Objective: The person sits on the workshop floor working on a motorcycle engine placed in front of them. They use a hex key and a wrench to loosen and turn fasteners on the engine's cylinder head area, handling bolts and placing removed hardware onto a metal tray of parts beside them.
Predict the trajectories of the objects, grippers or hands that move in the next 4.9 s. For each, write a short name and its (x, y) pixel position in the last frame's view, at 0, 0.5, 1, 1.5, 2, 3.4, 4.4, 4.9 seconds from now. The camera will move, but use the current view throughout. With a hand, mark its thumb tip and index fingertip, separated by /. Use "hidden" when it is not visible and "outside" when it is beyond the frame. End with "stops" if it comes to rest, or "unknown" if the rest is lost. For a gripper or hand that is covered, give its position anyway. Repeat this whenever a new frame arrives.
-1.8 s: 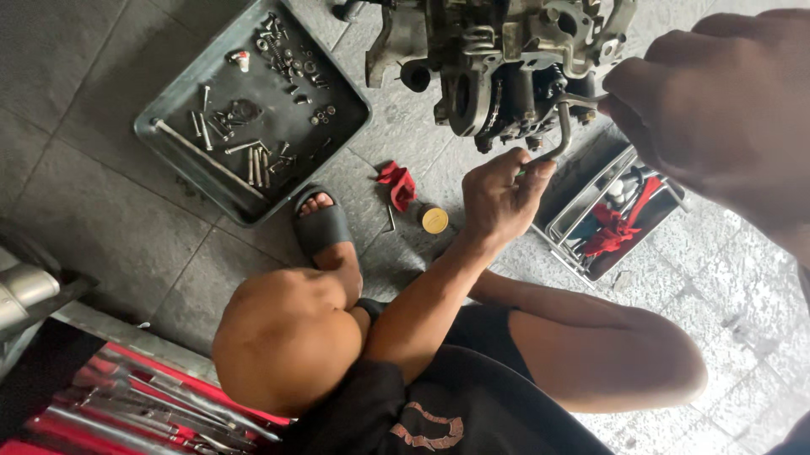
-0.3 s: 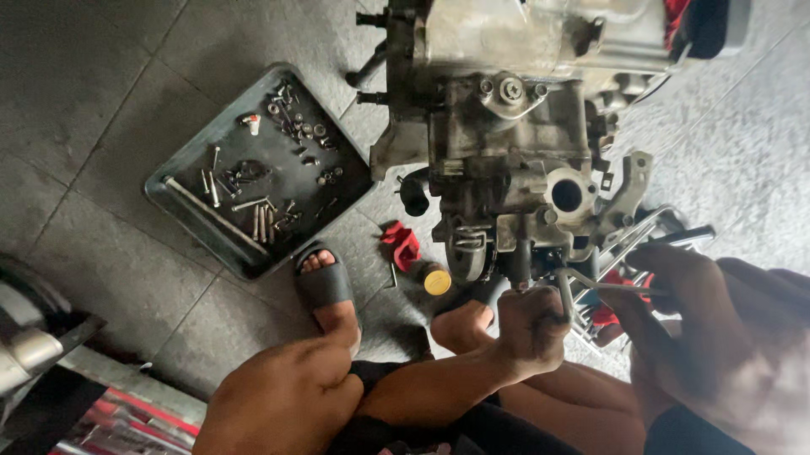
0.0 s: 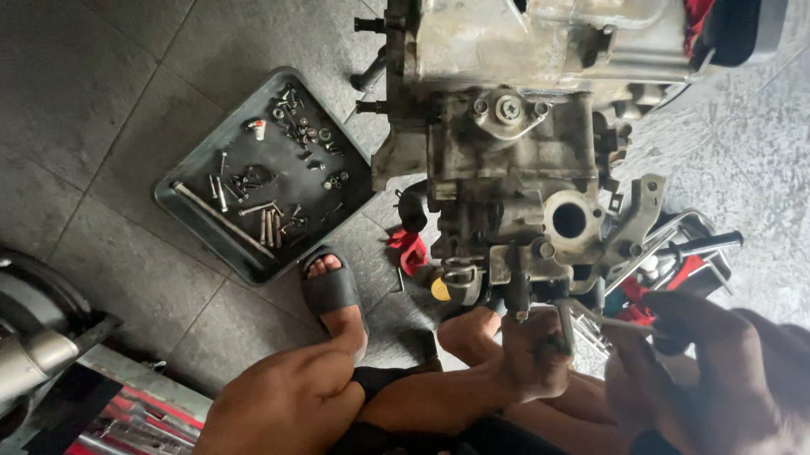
L-shaped metal key with green grip: (567, 344) (567, 331) (569, 339) (566, 350) (564, 349) (574, 289) (512, 224) (504, 222)
silver offset ring wrench: (633, 327) (628, 302) (637, 320) (637, 328) (636, 330) (652, 282) (639, 206) (629, 220)
left hand: (379, 392)/(357, 392) (416, 401)/(400, 391) (593, 338)/(570, 339) (529, 376)/(502, 370) (380, 400)/(350, 389) (576, 302)/(563, 310) (551, 226)/(556, 225) (546, 223)/(549, 213)
right hand: (618, 344)/(644, 288) (627, 311)/(642, 274) (624, 351)/(632, 298) (609, 326)/(639, 278) (612, 333)/(648, 291) (628, 284)/(665, 266) (628, 197)/(641, 179) (631, 194)/(638, 189)

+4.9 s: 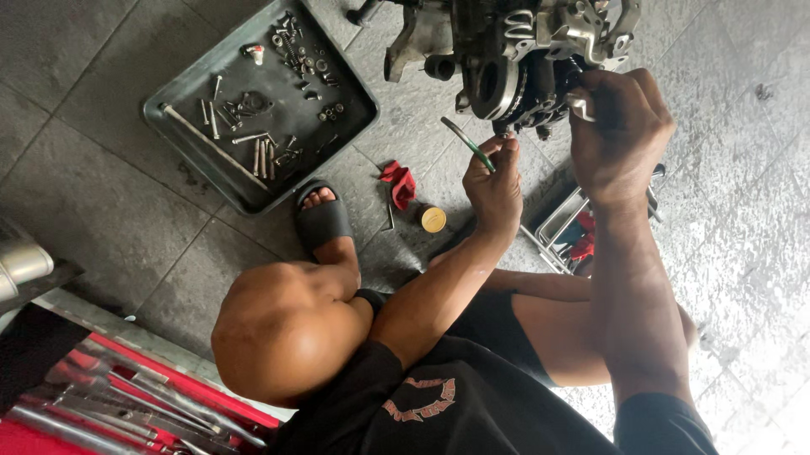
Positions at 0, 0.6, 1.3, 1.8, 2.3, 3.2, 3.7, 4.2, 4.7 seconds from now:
L-shaped metal key with green grip: (476, 150) (474, 145) (479, 137) (481, 135) (483, 136) (474, 134) (471, 135) (470, 134) (451, 131)
silver offset ring wrench: (582, 110) (583, 106) (585, 103) (587, 102) (587, 99) (591, 93) (604, 95) (603, 97) (613, 98)
left hand: (513, 145)/(513, 139) (514, 141)/(511, 132) (522, 136)/(517, 128) (524, 134)/(521, 129) (524, 135)/(519, 134) (511, 133)/(511, 128) (507, 132)/(508, 129) (502, 128)/(505, 128) (481, 124)/(485, 122)

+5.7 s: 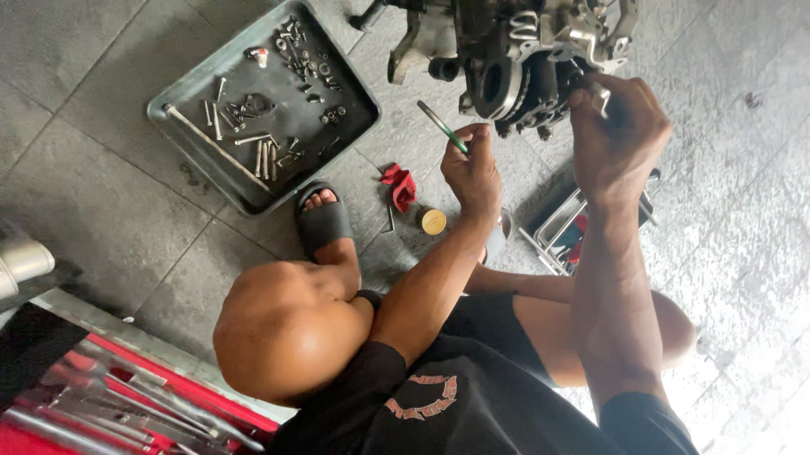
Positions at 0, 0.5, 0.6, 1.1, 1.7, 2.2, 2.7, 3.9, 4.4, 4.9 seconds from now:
L-shaped metal key with green grip: (452, 136) (444, 140) (431, 135) (374, 125) (380, 126) (346, 125) hidden (400, 165) (445, 174) (467, 162)
silver offset ring wrench: (602, 102) (556, 131) (549, 135) (518, 154) (488, 153) (458, 142) (469, 152) (460, 154) (473, 140) (494, 169)
left hand: (482, 129)/(485, 129) (464, 127)/(468, 129) (452, 124)/(456, 125) (407, 119)/(412, 119) (411, 127)/(415, 128) (381, 123)/(384, 125) (385, 111)/(396, 128) (421, 163)/(418, 170) (455, 182)/(441, 197) (464, 174)/(450, 183)

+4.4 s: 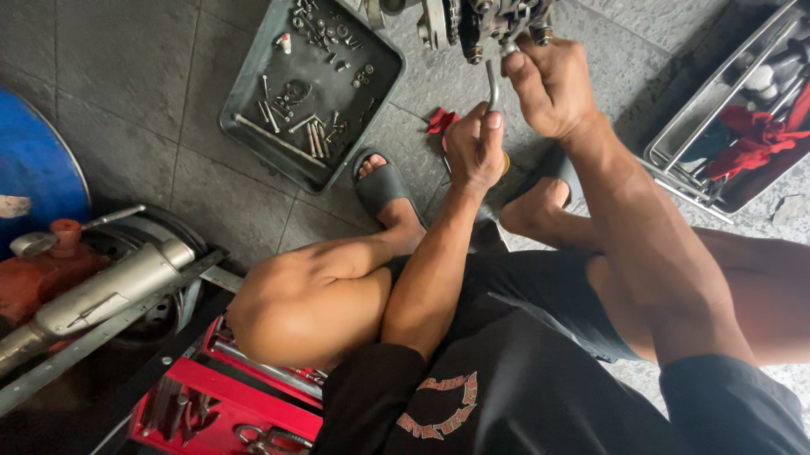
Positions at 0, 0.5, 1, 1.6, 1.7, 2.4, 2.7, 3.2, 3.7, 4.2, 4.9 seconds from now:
L-shaped metal key with green grip: (492, 104) (518, 79) (519, 81) (522, 104) (522, 103) (527, 82) (530, 79) (532, 77) (537, 74) (534, 76) (531, 84)
silver offset ring wrench: (511, 51) (545, 82) (547, 83) (535, 66) (533, 68) (537, 84) (536, 86) (536, 86) (540, 81) (547, 83) (546, 66)
left hand: (501, 112)/(498, 132) (513, 98)/(503, 112) (513, 98)/(506, 106) (516, 112)/(513, 111) (516, 108)/(513, 111) (521, 92)/(519, 93) (523, 90)/(542, 82) (543, 91)/(573, 72) (539, 91)/(562, 70) (530, 87)/(543, 82) (531, 89)/(552, 71)
right hand: (516, 61)/(517, 78) (518, 88)/(518, 93) (518, 88)/(518, 88) (541, 76)/(531, 60) (540, 80)/(532, 61) (526, 92)/(533, 68) (528, 94)/(534, 71) (534, 99)/(538, 75) (538, 94)/(540, 76) (538, 96)/(540, 73) (554, 71)/(553, 63)

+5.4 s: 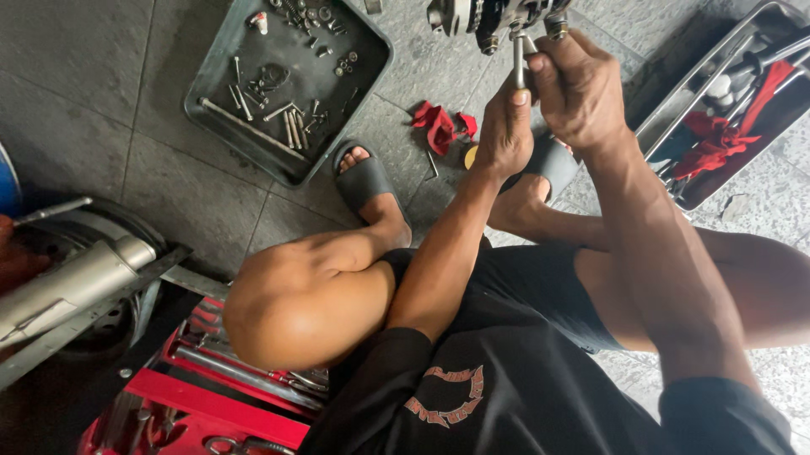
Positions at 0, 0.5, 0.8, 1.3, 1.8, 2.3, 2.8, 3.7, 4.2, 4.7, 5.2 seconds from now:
L-shaped metal key with green grip: (519, 81) (521, 69) (524, 66) (505, 68) (506, 69) (515, 65) (522, 63) (527, 61) (529, 62) (532, 67) (437, 88)
silver offset ring wrench: (533, 51) (544, 36) (554, 31) (539, 33) (538, 36) (543, 34) (549, 29) (542, 41) (553, 31) (546, 42) (558, 60)
left hand: (524, 83)/(540, 62) (529, 71)/(540, 81) (521, 72)/(525, 81) (505, 78)/(497, 87) (506, 77)/(503, 87) (516, 69)/(523, 78) (523, 65)/(536, 81) (529, 64)/(547, 23) (531, 62)/(548, 69) (529, 75)/(557, 45) (458, 71)/(470, 94)
right hand: (539, 58)/(541, 56) (546, 41)/(573, 56) (563, 41)/(603, 51) (545, 38)/(563, 52) (537, 46)/(555, 49) (545, 43)/(562, 44) (552, 40)/(574, 44) (532, 45)/(540, 42) (550, 42)/(572, 52) (536, 48)/(545, 51) (526, 27)/(528, 18)

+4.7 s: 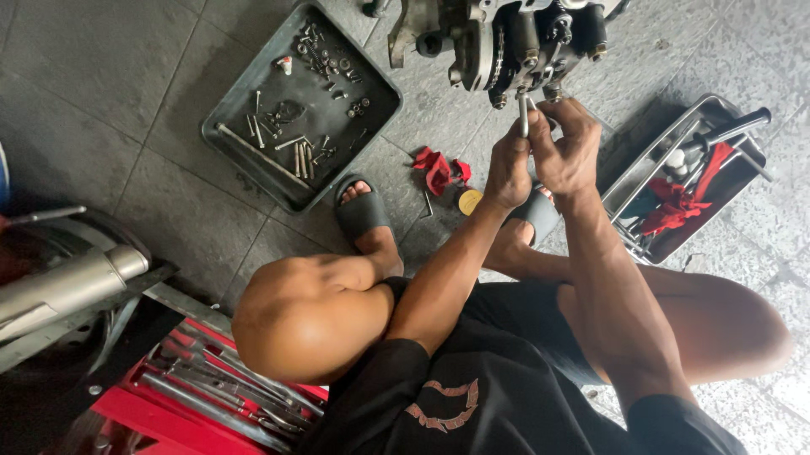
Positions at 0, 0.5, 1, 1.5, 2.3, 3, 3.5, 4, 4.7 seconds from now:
L-shaped metal key with green grip: (524, 129) (441, 138) (498, 63) (526, 39) (529, 35) (525, 32) (531, 31) (533, 34) (536, 42)
silver offset ring wrench: (537, 110) (547, 125) (538, 111) (512, 111) (505, 113) (505, 111) (512, 108) (501, 122) (540, 105)
left hand: (522, 135)/(544, 114) (461, 126)/(470, 146) (498, 70)/(498, 33) (515, 43)/(520, 7) (510, 39)/(515, 7) (515, 37)/(515, 11) (523, 33)/(524, 11) (536, 34)/(531, 19) (543, 38)/(534, 29)
right hand: (528, 114)/(536, 117) (522, 97)/(523, 90) (513, 92)/(505, 93) (491, 91)/(484, 94) (481, 96)/(477, 94) (481, 95)/(478, 95) (488, 94)/(483, 92) (500, 127)/(492, 129) (522, 115)/(545, 107)

